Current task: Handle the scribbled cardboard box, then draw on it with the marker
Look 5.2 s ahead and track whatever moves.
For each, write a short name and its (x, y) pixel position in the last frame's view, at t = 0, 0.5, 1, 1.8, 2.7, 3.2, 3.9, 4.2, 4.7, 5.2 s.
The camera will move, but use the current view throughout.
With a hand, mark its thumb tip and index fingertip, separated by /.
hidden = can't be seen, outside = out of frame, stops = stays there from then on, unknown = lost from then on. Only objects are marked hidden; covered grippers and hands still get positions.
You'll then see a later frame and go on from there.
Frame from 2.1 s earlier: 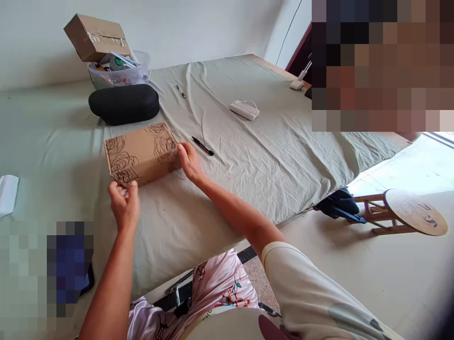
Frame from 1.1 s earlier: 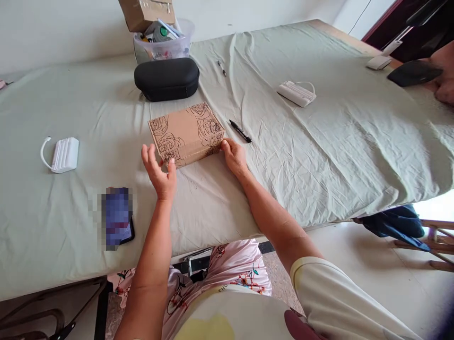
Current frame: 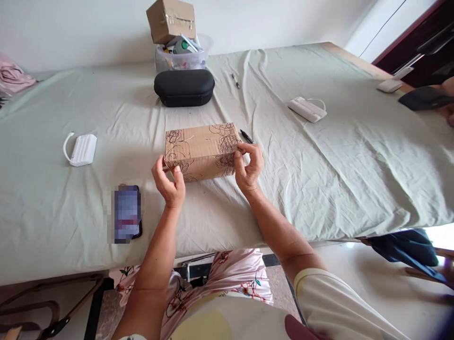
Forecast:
scribbled cardboard box: (202, 152) (200, 145) (192, 147) (187, 146) (183, 148) (194, 145) (189, 150) (195, 147) (198, 150) (194, 145)
left hand: (176, 167)/(163, 156) (197, 170)/(195, 157) (202, 174)/(184, 154) (196, 176)/(189, 161) (184, 176)/(176, 164) (162, 168)/(164, 161) (158, 163)/(164, 158) (158, 163)/(165, 164) (163, 165)/(164, 165) (170, 165)/(167, 166)
right hand: (239, 152)/(236, 146) (207, 170)/(198, 156) (218, 169)/(214, 155) (210, 173)/(198, 164) (213, 164)/(212, 161) (220, 163)/(222, 140) (204, 182)/(205, 156) (217, 168)/(219, 146) (236, 155)/(233, 136) (214, 161)/(218, 148)

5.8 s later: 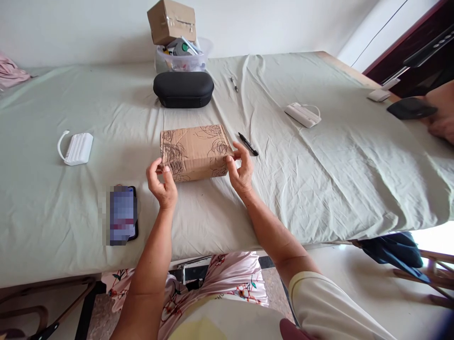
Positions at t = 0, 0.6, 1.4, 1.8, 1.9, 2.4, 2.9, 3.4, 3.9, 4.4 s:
scribbled cardboard box: (196, 153) (194, 145) (193, 144) (193, 144) (192, 144) (197, 146) (199, 156) (198, 154) stops
left hand: (165, 167)/(161, 160) (197, 172)/(192, 157) (172, 168)/(166, 161) (175, 172)/(166, 161) (176, 171)/(165, 160) (168, 169)/(160, 160) (168, 171)/(166, 162) (200, 173)/(203, 164) (202, 173)/(204, 164) (191, 173)/(194, 162)
right hand: (227, 157)/(229, 144) (202, 173)/(194, 159) (220, 156)/(223, 159) (217, 166)/(220, 164) (218, 166)/(221, 164) (231, 154)/(232, 152) (240, 155)/(234, 157) (231, 156)/(230, 155) (216, 168)/(206, 161) (219, 168)/(209, 161)

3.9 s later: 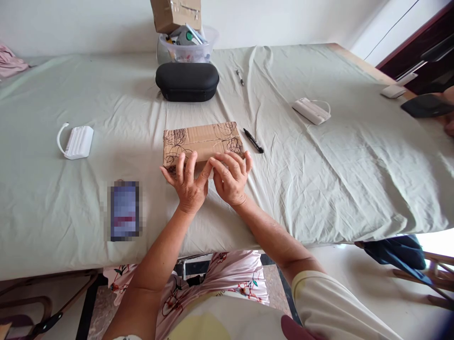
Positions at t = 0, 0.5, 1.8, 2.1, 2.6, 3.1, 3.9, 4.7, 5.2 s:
scribbled cardboard box: (202, 147) (201, 148) (198, 144) (201, 137) (202, 133) (201, 146) (196, 148) (186, 148) (191, 148)
left hand: (205, 170)/(208, 160) (194, 170)/(198, 159) (172, 164)/(160, 151) (176, 165)/(166, 155) (178, 161)/(166, 152) (169, 161)/(170, 154) (189, 165)/(190, 161) (209, 181)/(202, 172) (200, 181)/(199, 176)
right hand: (220, 165)/(210, 158) (224, 165)/(214, 158) (225, 154)/(230, 149) (217, 164)/(225, 160) (220, 159)/(225, 153) (236, 155)/(229, 150) (228, 158)/(223, 154) (210, 173)/(207, 169) (236, 152)/(229, 147)

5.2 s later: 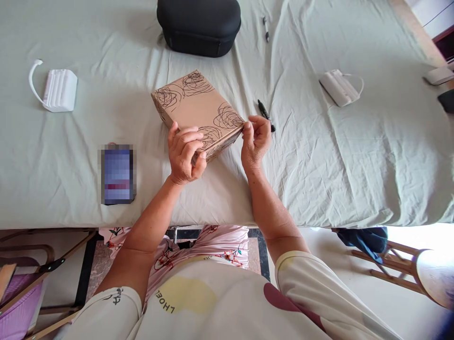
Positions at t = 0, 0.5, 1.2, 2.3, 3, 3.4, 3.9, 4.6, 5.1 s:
left hand: (204, 154)/(203, 148) (186, 141)/(182, 128) (177, 134)/(168, 111) (173, 133)/(169, 109) (167, 131)/(168, 110) (170, 130)/(171, 110) (196, 148)/(164, 107) (192, 152)/(185, 127) (197, 153)/(185, 127)
right hand: (248, 125)/(241, 118) (237, 128)/(231, 132) (231, 131)/(227, 135) (209, 148)/(217, 134) (210, 147)/(215, 135) (209, 144)/(217, 136) (211, 145)/(224, 119) (211, 146)/(220, 126) (217, 142)/(225, 119)

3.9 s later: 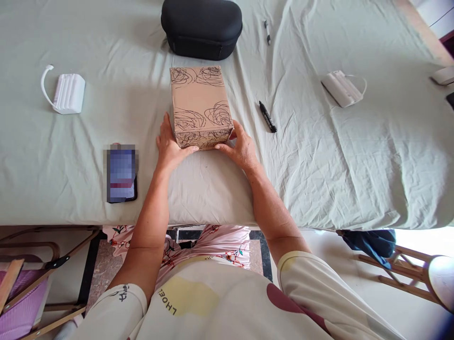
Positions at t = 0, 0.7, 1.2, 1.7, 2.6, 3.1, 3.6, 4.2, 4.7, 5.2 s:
left hand: (197, 148)/(167, 109) (194, 153)/(187, 128) (199, 153)/(188, 128) (182, 131)/(163, 103) (194, 137)/(192, 126) (178, 127)/(157, 102) (191, 135)/(169, 117) (183, 145)/(170, 125) (177, 144)/(172, 129) (175, 144)/(172, 130)
right hand: (213, 146)/(225, 120) (212, 146)/(221, 127) (218, 142)/(226, 120) (211, 151)/(206, 135) (249, 120)/(245, 117) (222, 139)/(229, 135) (227, 137)/(232, 139) stops

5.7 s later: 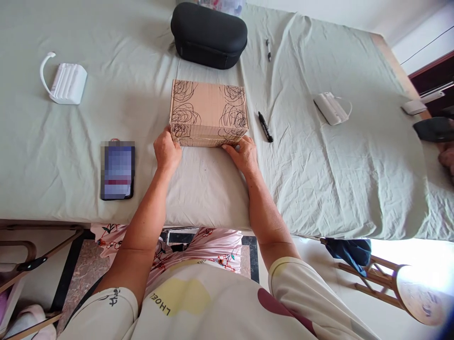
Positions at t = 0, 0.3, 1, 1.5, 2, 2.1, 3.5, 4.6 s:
scribbled cardboard box: (209, 113) (210, 116) (208, 118) (197, 117) (202, 115) (204, 115) (216, 120) (219, 112)
left hand: (174, 142)/(175, 131) (166, 138)/(174, 130) (173, 127)/(174, 122) (195, 143)/(193, 127) (208, 153)/(205, 135) (206, 150)/(204, 137) (198, 147)/(200, 140) (198, 143)/(185, 128)
right hand: (223, 144)/(228, 148) (225, 142)/(231, 150) (246, 135)/(239, 133) (208, 160)/(201, 154) (243, 133)/(239, 131) (248, 131)/(243, 133) (253, 130)/(248, 125) (236, 140)/(242, 138)

